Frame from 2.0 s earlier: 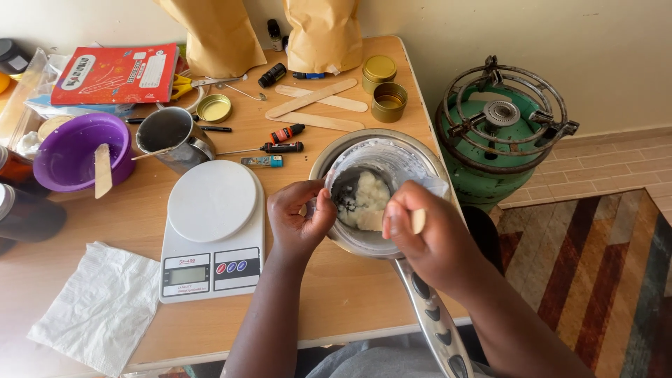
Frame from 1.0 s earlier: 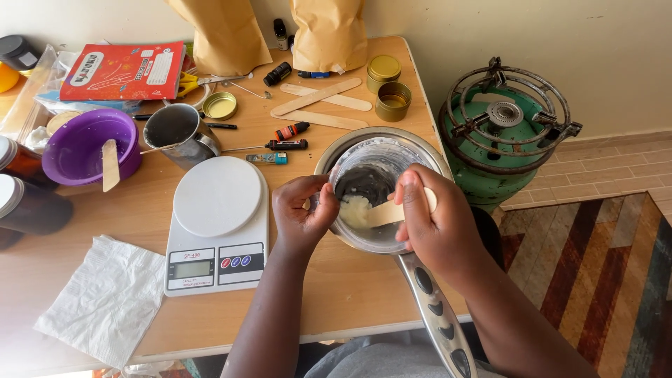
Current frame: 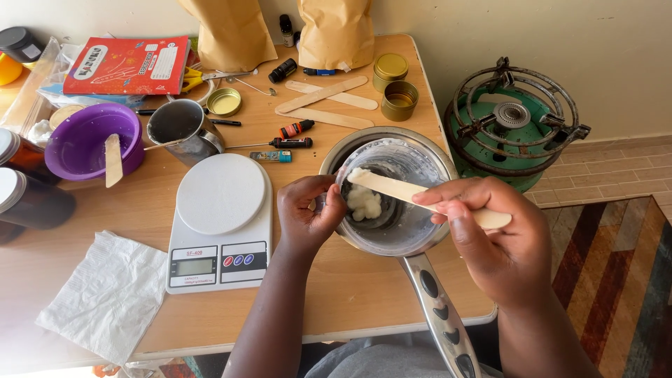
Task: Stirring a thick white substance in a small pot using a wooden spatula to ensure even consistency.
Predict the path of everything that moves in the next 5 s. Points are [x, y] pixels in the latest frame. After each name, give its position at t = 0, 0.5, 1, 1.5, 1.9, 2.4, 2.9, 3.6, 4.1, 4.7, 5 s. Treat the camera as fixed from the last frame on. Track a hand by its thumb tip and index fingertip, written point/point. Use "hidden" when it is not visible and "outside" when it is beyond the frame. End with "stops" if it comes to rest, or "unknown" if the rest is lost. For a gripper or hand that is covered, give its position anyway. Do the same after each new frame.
wooden spatula: [428, 197] [406, 196] [410, 196] [411, 202] [427, 194] [409, 192] [427, 208] [394, 210] [398, 212] [416, 187] [434, 196]
right hand: [455, 205]/[445, 217] [413, 199]/[405, 196] [419, 194]/[419, 207] [414, 198]/[415, 212] [444, 197]/[445, 204] [406, 194]/[415, 201] [435, 197]/[436, 211] [395, 205]/[400, 217] [393, 213]/[401, 221] [421, 187]/[426, 196] [442, 183]/[442, 194]

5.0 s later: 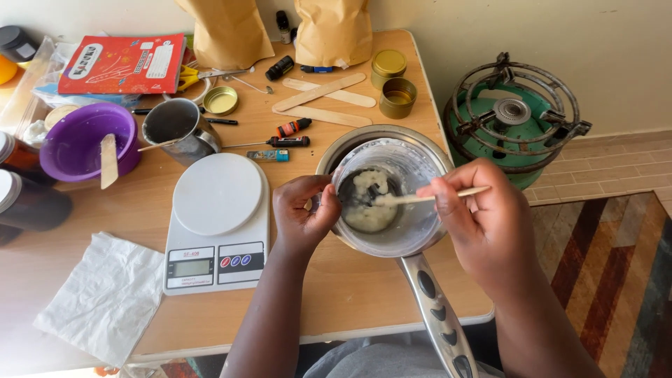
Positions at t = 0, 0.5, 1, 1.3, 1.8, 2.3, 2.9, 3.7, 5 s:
wooden spatula: [430, 196] [413, 205] [409, 205] [407, 192] [414, 195] [391, 206] [396, 207] [392, 226] [422, 227]
right hand: [439, 184]/[439, 195] [406, 209]/[416, 210] [423, 179]/[418, 188] [437, 167]/[429, 169] [435, 211]/[414, 192] [392, 213]/[380, 204] [396, 205]/[388, 211] [389, 239]/[386, 240] [419, 227]/[421, 239]

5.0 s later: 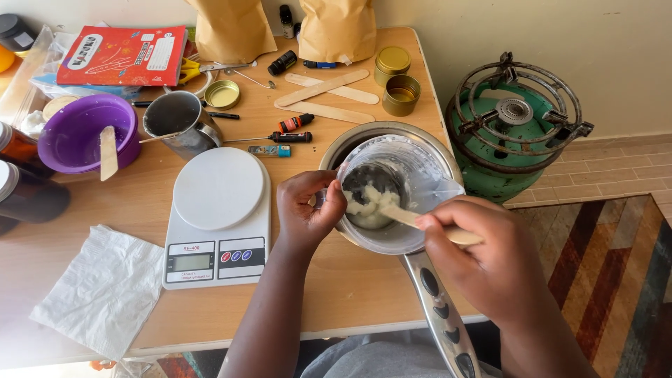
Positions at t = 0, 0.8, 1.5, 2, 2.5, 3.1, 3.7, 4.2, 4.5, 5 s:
wooden spatula: [428, 224] [419, 212] [437, 214] [424, 195] [401, 204] [397, 201] [430, 181] [412, 223] [402, 204] [418, 199]
right hand: [426, 223]/[427, 236] [416, 214]/[416, 230] [434, 208]/[438, 231] [425, 191]/[422, 213] [400, 194]/[399, 216] [400, 206]/[394, 218] [434, 171]/[425, 190] [406, 225]/[408, 244] [404, 192]/[388, 198] [428, 208]/[406, 209]

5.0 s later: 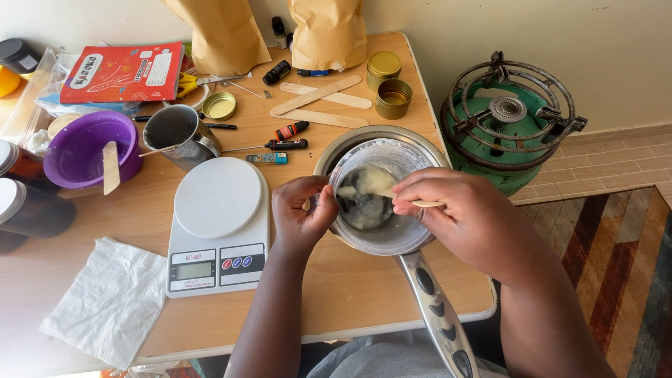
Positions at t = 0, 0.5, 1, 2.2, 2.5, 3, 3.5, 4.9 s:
wooden spatula: [406, 200] [410, 187] [421, 188] [385, 199] [417, 209] [411, 211] [408, 190] [413, 206]
right hand: [416, 208]/[396, 210] [407, 192]/[405, 200] [421, 188]/[418, 199] [386, 194]/[383, 206] [409, 205]/[410, 224] [403, 209]/[398, 221] [407, 187]/[404, 203] [408, 201]/[414, 219]

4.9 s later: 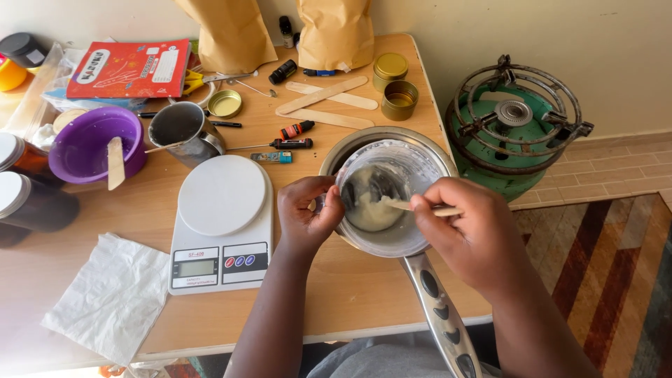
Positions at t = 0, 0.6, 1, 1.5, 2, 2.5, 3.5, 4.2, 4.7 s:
wooden spatula: [420, 208] [386, 201] [407, 196] [413, 203] [407, 191] [413, 197] [407, 196] [406, 213] [417, 188]
right hand: [415, 202]/[421, 220] [384, 202]/[377, 212] [414, 188]/[399, 190] [421, 209]/[400, 210] [406, 202]/[400, 205] [414, 200]/[414, 205] [407, 193]/[406, 199] [414, 193]/[403, 211] [419, 190]/[405, 187]

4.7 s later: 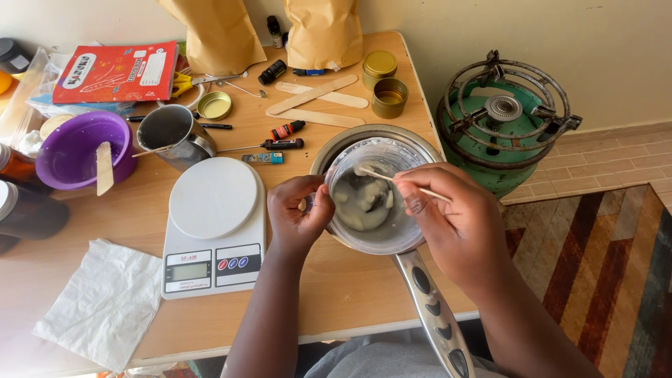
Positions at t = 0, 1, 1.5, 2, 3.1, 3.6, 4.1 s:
wooden spatula: [404, 185] [383, 203] [386, 193] [397, 189] [400, 175] [402, 181] [401, 215]
right hand: [407, 187]/[393, 184] [389, 205]/[389, 209] [411, 230]/[375, 217] [404, 202]/[400, 197] [415, 184]/[415, 172] [414, 177]/[405, 177] [394, 209]/[394, 221]

